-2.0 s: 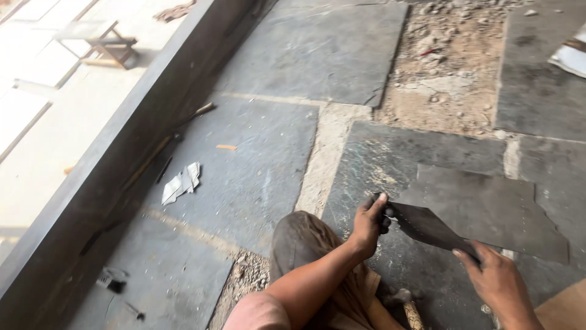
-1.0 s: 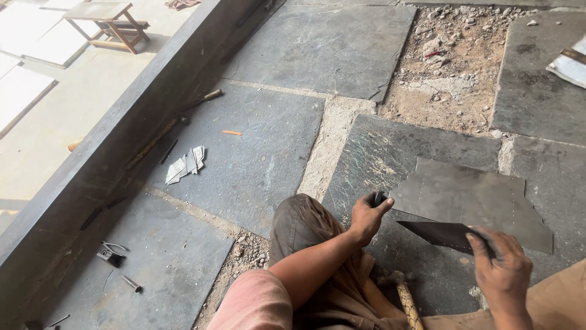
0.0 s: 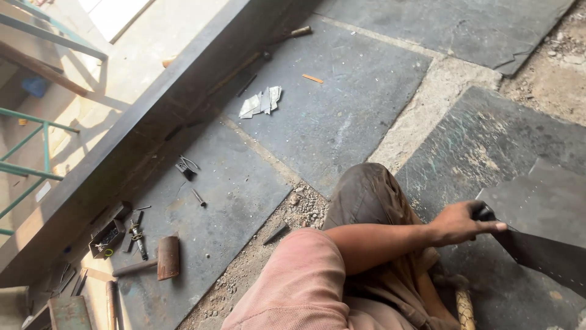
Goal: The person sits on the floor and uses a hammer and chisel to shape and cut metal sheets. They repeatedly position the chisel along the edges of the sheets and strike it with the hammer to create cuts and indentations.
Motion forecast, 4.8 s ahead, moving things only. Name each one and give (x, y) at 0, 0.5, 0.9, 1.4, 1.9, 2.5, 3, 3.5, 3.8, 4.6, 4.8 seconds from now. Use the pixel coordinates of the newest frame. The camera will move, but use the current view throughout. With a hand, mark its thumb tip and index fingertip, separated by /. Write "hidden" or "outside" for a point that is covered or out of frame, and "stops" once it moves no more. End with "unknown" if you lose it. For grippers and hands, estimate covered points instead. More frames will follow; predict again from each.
dark cut metal sheet: (547, 257) (548, 254) (541, 250) (541, 253) (529, 247) (510, 238) (483, 211) (476, 213) (478, 219) (480, 220) (483, 221)
short dark steel chisel: (483, 215) (485, 218) (486, 227) (483, 220) (481, 219) (469, 206) (451, 188) (452, 195) (449, 205) (453, 207) (455, 207)
left hand: (506, 230)/(487, 214) (506, 228)/(493, 221) (513, 230)/(503, 227) (501, 216)/(502, 221) (498, 208)/(496, 218) (487, 188)/(481, 199) (461, 164)/(460, 176) (460, 167)/(455, 177) (462, 170)/(460, 173) (474, 182)/(469, 173) (478, 183)/(472, 174)

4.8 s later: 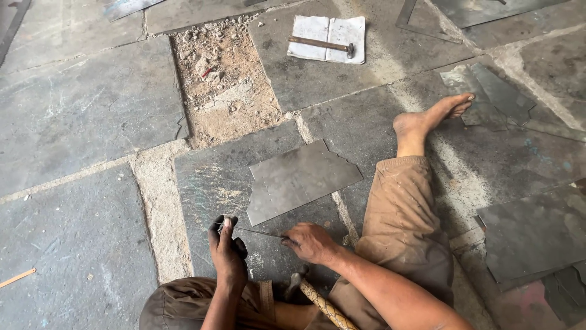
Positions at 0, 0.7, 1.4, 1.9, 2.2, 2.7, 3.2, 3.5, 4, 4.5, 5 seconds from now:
dark cut metal sheet: (260, 233) (261, 231) (261, 229) (256, 232) (253, 232) (249, 234) (257, 233) (265, 231) (259, 229) (261, 221) (276, 212)
short dark steel chisel: (236, 247) (237, 246) (238, 248) (233, 249) (228, 248) (224, 247) (229, 249) (234, 247) (232, 248) (230, 241) (247, 247)
left hand: (226, 222)/(222, 216) (229, 221)/(223, 218) (223, 220)/(221, 220) (219, 223)/(214, 220) (214, 222)/(212, 220) (213, 222)/(208, 222) (220, 218)/(204, 224) (222, 216)/(202, 223) (212, 218)/(207, 229) (215, 220)/(227, 217) (222, 224)/(250, 222)
right hand: (282, 244)/(283, 239) (286, 243)/(287, 238) (285, 242)/(285, 234) (283, 244)/(279, 237) (280, 246)/(280, 235) (281, 250)/(276, 236) (283, 246)/(278, 236) (286, 245)/(283, 237) (282, 236)/(282, 230) (289, 222)/(284, 219) (308, 212)/(311, 206)

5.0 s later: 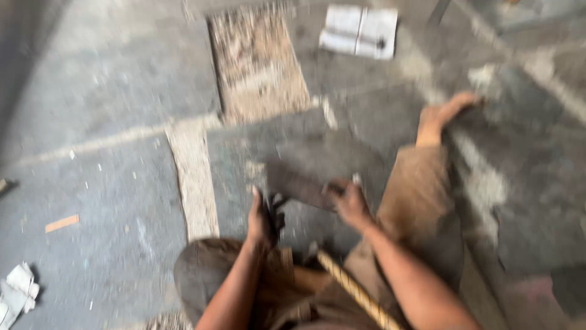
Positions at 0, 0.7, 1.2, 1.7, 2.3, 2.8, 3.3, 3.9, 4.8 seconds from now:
dark cut metal sheet: (300, 186) (505, 315) stops
gray notched metal sheet: (331, 158) (331, 158) (331, 158) (332, 162) (346, 160) (342, 178) (322, 164) (304, 167) (290, 172)
ball-peen hammer with yellow patterned handle: (353, 287) (353, 287) (353, 287) (353, 287) (353, 287) (353, 287) (353, 287) (372, 306) (308, 184)
short dark steel chisel: (273, 213) (271, 178) (270, 171) (293, 164) (328, 153) (300, 184) hidden hidden hidden
left hand: (254, 189)/(277, 192) (274, 174)/(274, 172) (278, 171)/(274, 167) (325, 156)/(312, 138) (328, 154)/(327, 146) (303, 185)/(297, 184) (280, 193)/(284, 185) (273, 200)/(279, 184) (286, 208)/(285, 195)
right hand: (331, 186)/(333, 183) (387, 191)/(383, 195) (311, 212)/(320, 188) (312, 207)/(320, 187) (359, 162)/(393, 141) (365, 168)/(383, 154) (368, 168)/(372, 155) (329, 280)/(331, 253) (318, 208)/(326, 209)

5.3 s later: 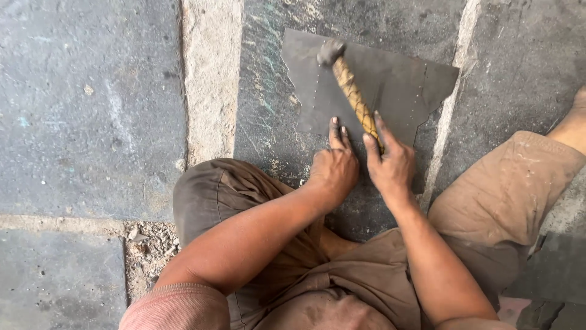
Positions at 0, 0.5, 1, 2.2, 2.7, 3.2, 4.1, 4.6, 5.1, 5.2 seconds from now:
ball-peen hammer with yellow patterned handle: (355, 99) (362, 102) (357, 112) (359, 130) (355, 147) (360, 155) (351, 167) (361, 144) (390, 135) (410, 134)
short dark steel chisel: hidden hidden hidden hidden hidden hidden (277, 32) (309, 59) (303, 55) (303, 55)
left hand: (343, 160)/(345, 139) (341, 162)/(344, 139) (343, 154)/(342, 130) (338, 156)/(333, 139) (338, 161)/(329, 162) (335, 182)/(321, 179) (293, 41)/(286, 26) (317, 72)/(312, 44) (312, 70)/(304, 42) (312, 70)/(306, 43)
right hand: (369, 138)/(382, 117) (369, 140)/(381, 119) (363, 148)/(376, 127) (362, 162)/(373, 140) (359, 169)/(368, 149) (364, 177)/(371, 158) (355, 183)/(363, 163) (364, 175)/(382, 162) (384, 176)/(388, 159) (398, 176)/(401, 163)

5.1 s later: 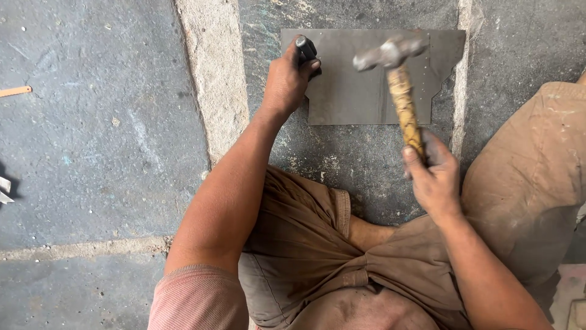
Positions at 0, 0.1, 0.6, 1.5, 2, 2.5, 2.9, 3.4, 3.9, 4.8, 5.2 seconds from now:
gray notched metal sheet: (370, 75) (370, 75) (370, 75) (370, 75) (370, 75) (370, 75) (370, 75) (370, 75) (373, 69) (332, 71) (332, 71)
ball-peen hammer with yellow patterned handle: (405, 108) (425, 101) (534, 160) (424, 100) (552, 186) (386, 173) (362, 201) (496, 175) (520, 166) (450, 102) (427, 98)
short dark steel chisel: (305, 49) (305, 49) (306, 49) (306, 57) (312, 59) (292, 45) (354, 102) (310, 84) (413, 89) (381, 160) (396, 166)
left hand: (316, 61)/(304, 36) (317, 61)/(306, 37) (316, 62)/(307, 38) (316, 71)/(309, 52) (319, 73)/(314, 57) (304, 52)/(297, 48) (358, 103)/(355, 91) (317, 93)/(305, 90) (416, 82)/(418, 57) (377, 164)/(365, 158) (392, 165)/(379, 166)
right hand: (406, 151)/(408, 134) (421, 148)/(421, 134) (541, 172)/(535, 132) (423, 144)/(424, 130) (542, 193)/(533, 152) (392, 203)/(392, 189) (359, 221)/(370, 189) (460, 215)/(471, 212) (457, 150)/(455, 153) (448, 128)/(466, 100) (428, 122)/(441, 99)

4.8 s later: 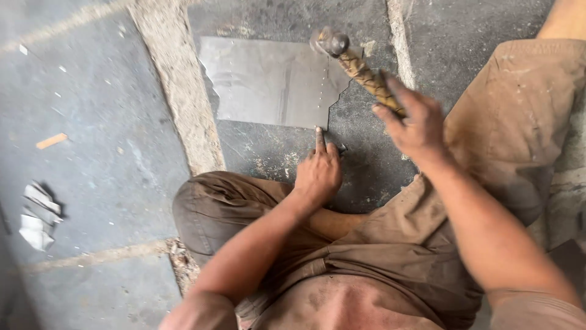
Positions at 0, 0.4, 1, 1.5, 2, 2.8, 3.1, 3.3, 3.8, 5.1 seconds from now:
ball-peen hammer with yellow patterned handle: (371, 82) (364, 84) (364, 94) (362, 101) (365, 106) (365, 115) (370, 119) (377, 128) (367, 102) (373, 74)
short dark steel chisel: (340, 149) (355, 153) (357, 152) (356, 155) (352, 152) (349, 153) (373, 173) (380, 191) (346, 140) (283, 71)
left hand: (334, 154)/(326, 150) (347, 153)/(341, 156) (348, 152)/(343, 147) (347, 155)/(340, 147) (344, 152)/(335, 144) (343, 153)/(338, 140) (360, 177)/(368, 158) (361, 196)/(376, 175) (358, 143)/(358, 139) (299, 71)/(293, 61)
right hand: (375, 107)/(387, 78) (368, 106)/(378, 82) (366, 111)/(374, 85) (365, 117)/(373, 92) (368, 121)/(377, 101) (370, 128)/(373, 106) (372, 133)/(374, 112) (377, 140)/(378, 118) (369, 115)/(376, 96) (375, 95)/(384, 95)

